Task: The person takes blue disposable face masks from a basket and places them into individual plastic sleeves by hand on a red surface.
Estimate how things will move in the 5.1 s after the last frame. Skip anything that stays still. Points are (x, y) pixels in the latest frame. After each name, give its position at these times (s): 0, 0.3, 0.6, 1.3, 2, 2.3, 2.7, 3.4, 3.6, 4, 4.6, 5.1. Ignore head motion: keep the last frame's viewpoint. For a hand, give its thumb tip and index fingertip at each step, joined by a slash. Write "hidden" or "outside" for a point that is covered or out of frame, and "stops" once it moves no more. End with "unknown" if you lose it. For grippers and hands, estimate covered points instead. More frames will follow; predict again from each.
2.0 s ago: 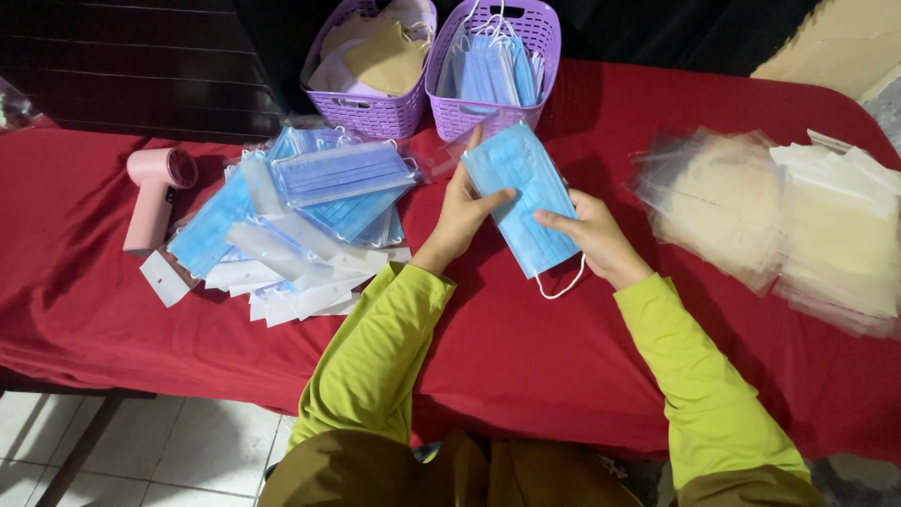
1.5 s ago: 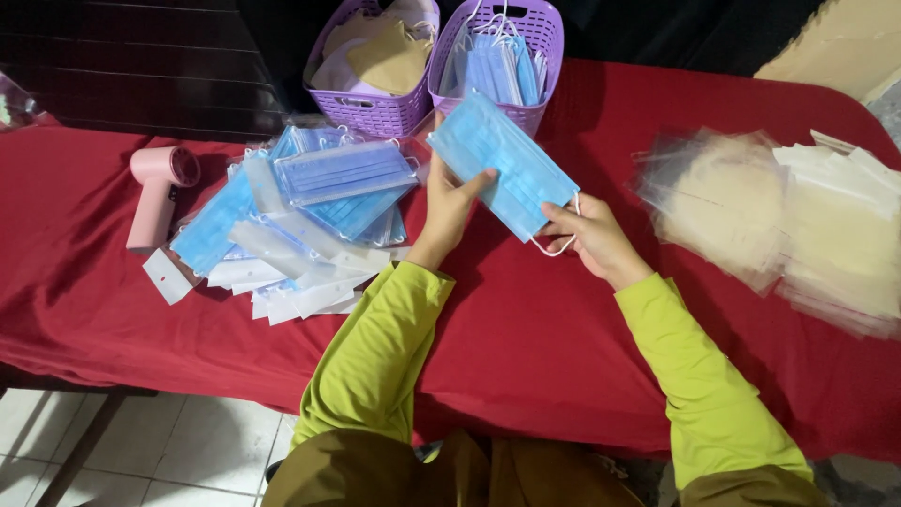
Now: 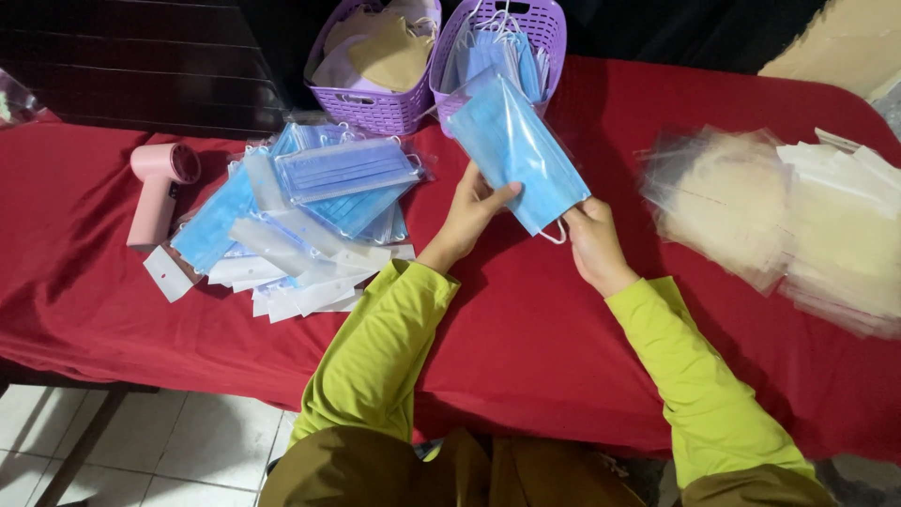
bright blue face mask: (518, 155) (522, 160) (508, 150) (520, 150) (509, 161) (507, 158) (416, 133) (348, 175) stops
clear plastic sleeve with white header: (512, 146) (518, 152) (502, 143) (513, 143) (501, 155) (496, 150) (401, 132) (342, 184) stops
left hand: (520, 181)/(506, 152) (524, 188)/(512, 159) (509, 177)/(494, 149) (529, 196)/(517, 156) (530, 187)/(527, 178) (537, 189)/(532, 180) (456, 145)/(445, 141) (512, 192)/(514, 178) (512, 99)/(523, 92) (495, 97)/(483, 91) (492, 86)/(479, 89) (493, 100)/(486, 94)
right hand: (556, 193)/(547, 190) (555, 193)/(551, 188) (553, 208)/(552, 175) (551, 192)/(552, 181) (543, 192)/(542, 182) (552, 184)/(550, 182) (564, 198)/(555, 169) (544, 212)/(566, 175) stops

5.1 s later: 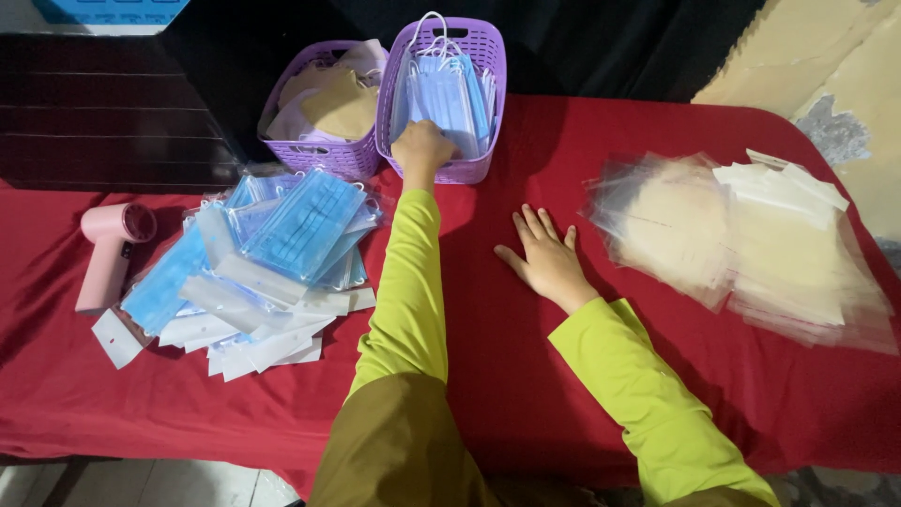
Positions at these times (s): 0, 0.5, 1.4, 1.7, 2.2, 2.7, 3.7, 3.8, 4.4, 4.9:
pale blue face mask: (442, 104) (456, 84) (467, 221) (467, 221) (467, 221) (467, 221) (467, 221) (467, 221) (472, 221) (474, 265)
clear plastic sleeve with white header: hidden hidden hidden hidden hidden (743, 204) (465, 202) (459, 186) (332, 209) (437, 225)
left hand: (441, 145)/(436, 139) (463, 122)/(450, 83) (443, 249)/(459, 240) (448, 250)/(457, 245) (444, 252)/(458, 243) (448, 252)/(459, 242) (446, 219)/(438, 185) (454, 219)/(441, 183) (399, 199)/(376, 177) (427, 198)/(435, 197)
right hand: (496, 246)/(516, 218) (502, 247)/(515, 218) (731, 236)/(738, 237) (751, 224)/(758, 217) (744, 242)/(746, 237) (751, 198)/(755, 168) (493, 239)/(506, 199) (491, 241)/(504, 200) (462, 190)/(479, 171) (469, 224)/(467, 211)

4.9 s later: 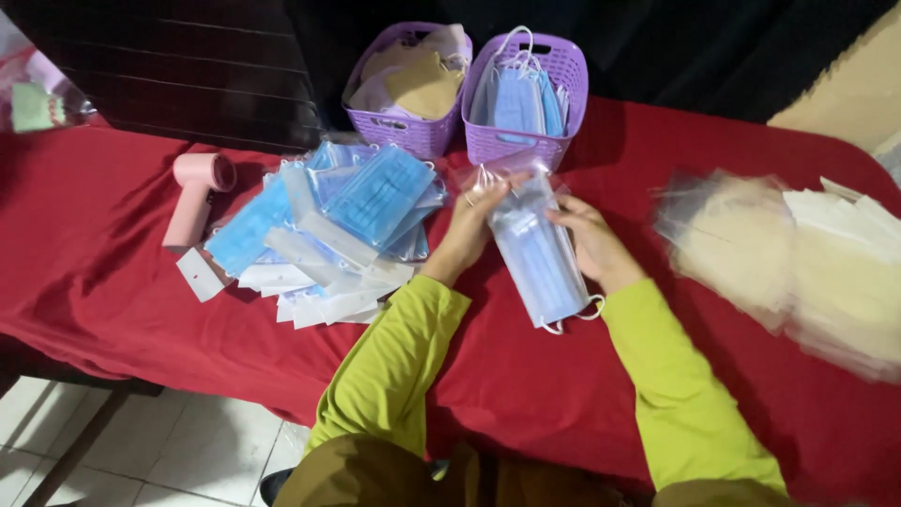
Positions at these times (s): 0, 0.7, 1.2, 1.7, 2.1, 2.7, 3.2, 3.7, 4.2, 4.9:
pale blue face mask: (538, 251) (534, 239) (551, 225) (548, 231) (538, 241) (543, 255) (548, 248) (548, 224) (529, 198) (521, 194)
clear plastic sleeve with white header: (517, 204) (500, 186) (489, 161) (502, 159) (503, 170) (507, 179) (514, 184) (525, 184) (507, 178) (508, 180)
left hand: (512, 176)/(518, 176) (524, 186)/(526, 182) (493, 166)/(494, 156) (495, 165)/(495, 155) (507, 174)/(507, 159) (527, 186)/(528, 159) (533, 195)/(536, 168) (530, 192)/(528, 184) (513, 187)/(503, 174) (510, 180)/(496, 164)
right hand: (542, 209)/(539, 196) (541, 203)/(543, 187) (566, 190)/(575, 175) (560, 193)/(570, 180) (543, 203)/(542, 193) (538, 210)/(530, 210) (549, 204)/(543, 208) (554, 210)/(554, 212) (554, 213)/(560, 211) (545, 209)/(558, 207)

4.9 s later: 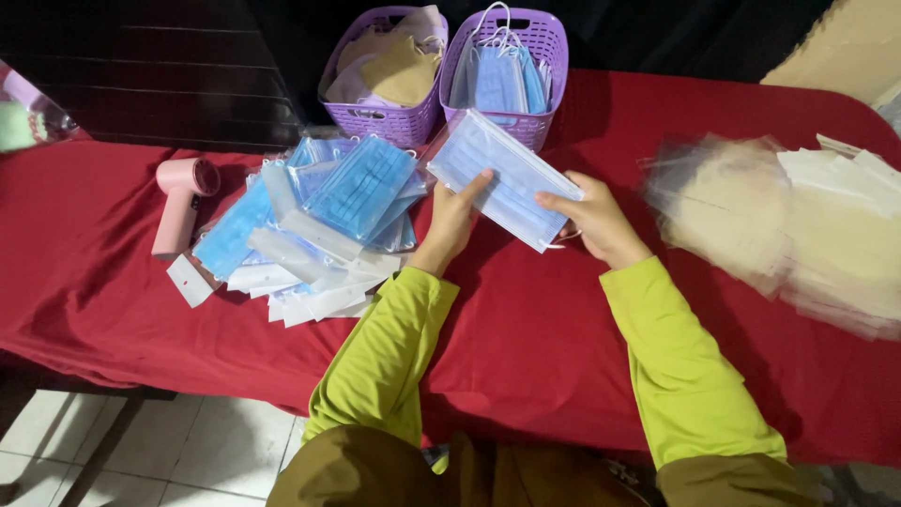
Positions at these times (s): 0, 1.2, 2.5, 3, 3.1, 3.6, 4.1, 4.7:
pale blue face mask: (504, 180) (482, 159) (488, 147) (492, 147) (492, 147) (353, 172) (316, 181) (316, 181)
clear plastic sleeve with white header: (489, 168) (469, 154) (477, 138) (481, 138) (482, 137) (344, 180) (311, 190) (311, 190)
left hand: (491, 167)/(477, 152) (471, 149)/(390, 118) (518, 183)/(515, 170) (533, 195)/(531, 179) (531, 193)/(532, 179) (414, 146)/(411, 158) (508, 201)/(506, 184) (489, 94)/(486, 90)
right hand: (528, 195)/(541, 191) (528, 182)/(523, 179) (530, 182)/(526, 178) (532, 179)/(528, 176) (530, 185)/(523, 173) (567, 176)/(568, 149) (608, 175)/(626, 150) (582, 193)/(597, 171)

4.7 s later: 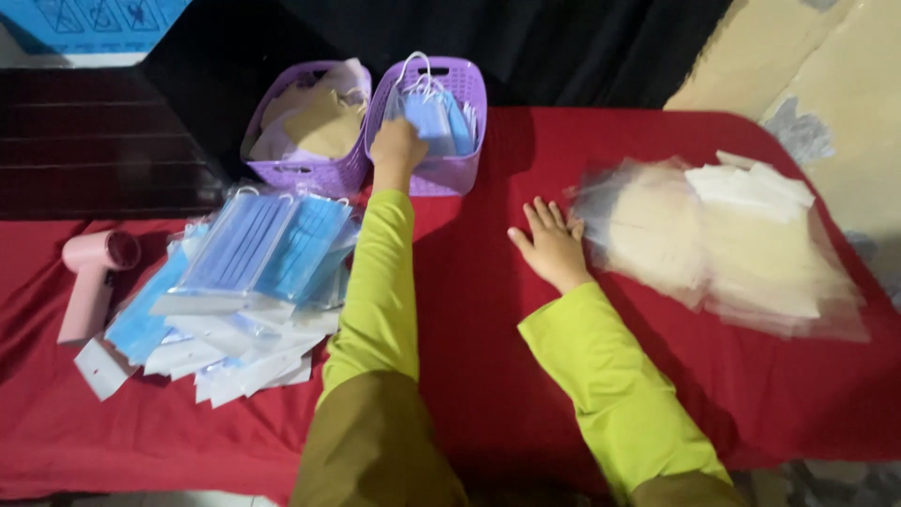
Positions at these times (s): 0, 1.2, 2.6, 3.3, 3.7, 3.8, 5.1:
pale blue face mask: (427, 121) (397, 86) (448, 271) (448, 271) (448, 271) (448, 271) (535, 254)
clear plastic sleeve with white header: hidden hidden (743, 239) (431, 214) (419, 230) stops
left hand: (415, 142)/(412, 138) (392, 109)/(373, 87) (488, 282)/(478, 246) (451, 234)/(445, 206) (438, 226)/(430, 202) (436, 226)/(429, 206) (409, 215)/(403, 198)
right hand: (512, 229)/(525, 206) (511, 229)/(527, 205) (697, 222)/(744, 218) (471, 234)/(495, 189) (461, 242)/(464, 232) (461, 240)/(463, 231) (540, 194)/(550, 181)

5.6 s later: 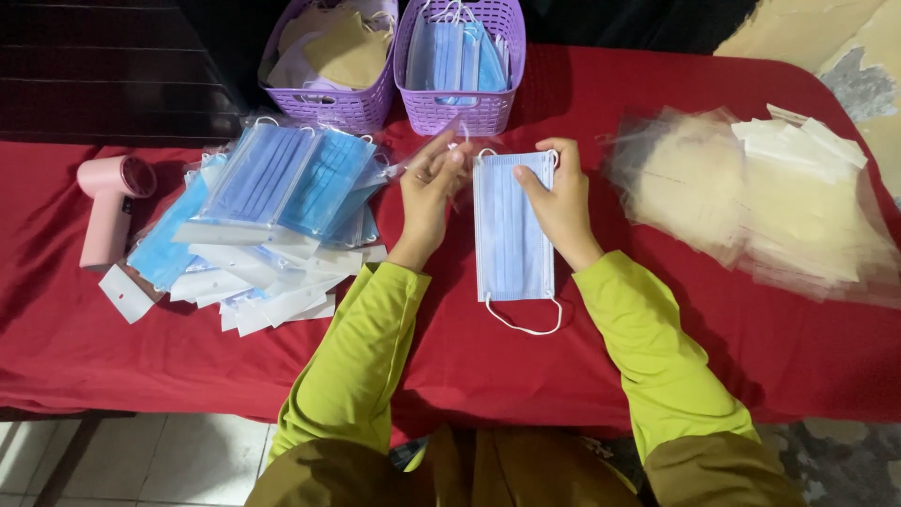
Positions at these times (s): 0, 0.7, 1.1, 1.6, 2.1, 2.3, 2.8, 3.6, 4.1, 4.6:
pale blue face mask: (514, 227) (498, 226) (496, 243) (496, 210) (476, 185) (474, 178) (447, 149) (431, 138) (442, 141) (441, 144)
clear plastic sleeve with white header: (436, 158) (450, 143) (465, 154) (454, 156) (440, 145) (444, 145) (421, 132) (415, 132) (429, 134) (431, 138)
left hand: (458, 152)/(449, 128) (463, 157)/(453, 120) (464, 160)/(472, 125) (461, 152)/(460, 119) (445, 144)/(388, 99) (452, 139)/(436, 116) (419, 131)/(412, 118) (432, 137)/(419, 122) (444, 145)/(429, 129) (447, 148)/(431, 131)
right hand: (517, 168)/(542, 148) (491, 164)/(488, 187) (481, 185)/(480, 207) (489, 191)/(495, 202) (497, 195)/(504, 190) (496, 187)/(507, 184) (498, 182)/(501, 180) (524, 157)/(517, 161) (504, 179)/(504, 168) (509, 177)/(501, 161)

